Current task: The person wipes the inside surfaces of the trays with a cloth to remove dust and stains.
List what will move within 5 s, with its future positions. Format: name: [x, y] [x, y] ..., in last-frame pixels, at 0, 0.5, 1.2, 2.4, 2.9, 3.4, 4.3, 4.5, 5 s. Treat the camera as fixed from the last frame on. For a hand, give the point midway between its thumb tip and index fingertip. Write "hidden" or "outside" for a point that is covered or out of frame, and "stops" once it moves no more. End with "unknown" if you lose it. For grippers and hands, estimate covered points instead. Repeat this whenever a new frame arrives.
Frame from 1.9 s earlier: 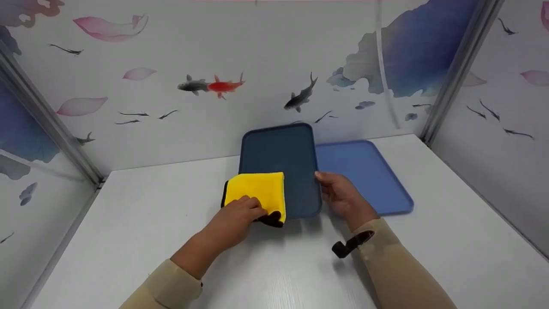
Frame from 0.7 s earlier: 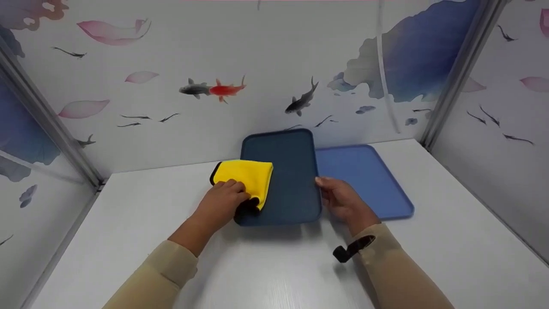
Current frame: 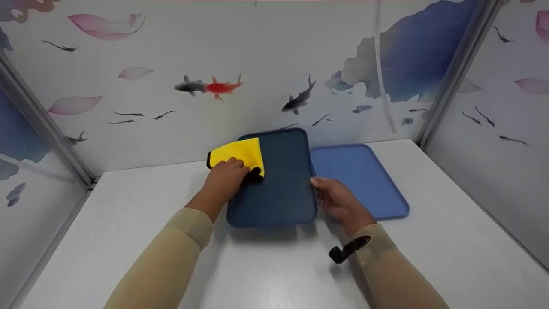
yellow cloth with black trim: [238, 159] [237, 150] [237, 146] [277, 140] [291, 148] [289, 152] [249, 141] [239, 141] [243, 143]
left hand: [249, 176] [249, 167] [250, 159] [295, 155] [309, 166] [302, 166] [259, 156] [252, 156] [256, 154]

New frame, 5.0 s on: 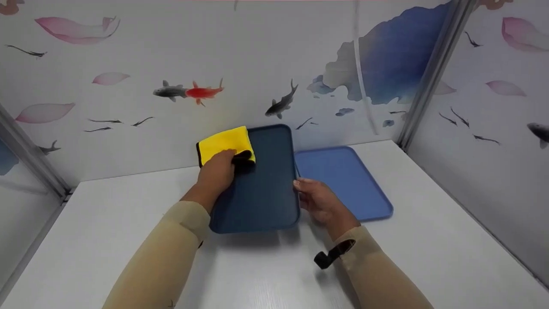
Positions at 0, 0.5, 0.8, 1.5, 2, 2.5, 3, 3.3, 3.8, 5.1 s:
yellow cloth with black trim: [226, 149] [242, 149] [256, 150] [268, 156] [269, 158] [254, 158] [243, 156] [244, 159] [252, 163] [275, 176]
left hand: [240, 159] [258, 161] [270, 163] [282, 170] [281, 170] [268, 170] [255, 170] [256, 173] [266, 179] [289, 196]

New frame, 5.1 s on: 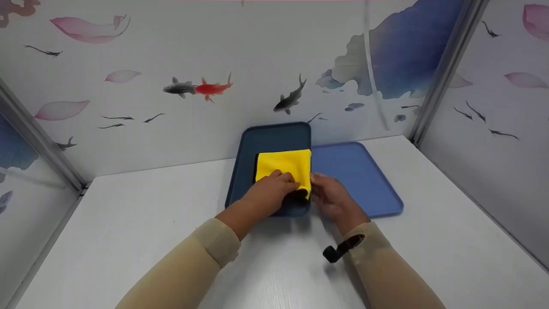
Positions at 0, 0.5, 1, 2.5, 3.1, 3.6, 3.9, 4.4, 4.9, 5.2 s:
yellow cloth with black trim: [283, 172] [280, 176] [259, 174] [252, 179] [281, 185] [280, 190] [275, 192] [261, 193] [246, 192] [232, 193]
left hand: [297, 192] [289, 197] [268, 193] [271, 193] [296, 202] [295, 209] [288, 212] [272, 214] [254, 215] [241, 215]

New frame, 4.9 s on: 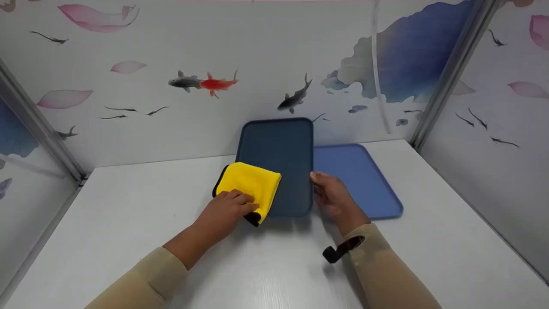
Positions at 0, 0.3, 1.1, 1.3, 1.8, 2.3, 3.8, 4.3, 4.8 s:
dark teal tray: [274, 166] [273, 167] [272, 167] [271, 169] [268, 176] [266, 186] stops
yellow cloth with black trim: [248, 189] [234, 190] [221, 183] [212, 181] [204, 181] [197, 178] [198, 185] [188, 172] [193, 183]
left hand: [255, 212] [242, 212] [227, 204] [218, 193] [200, 181] [189, 179] [192, 184] [184, 171] [190, 179]
right hand: [313, 174] [312, 175] [313, 175] [313, 176] [310, 180] [307, 186] [306, 186] [308, 183] [310, 178]

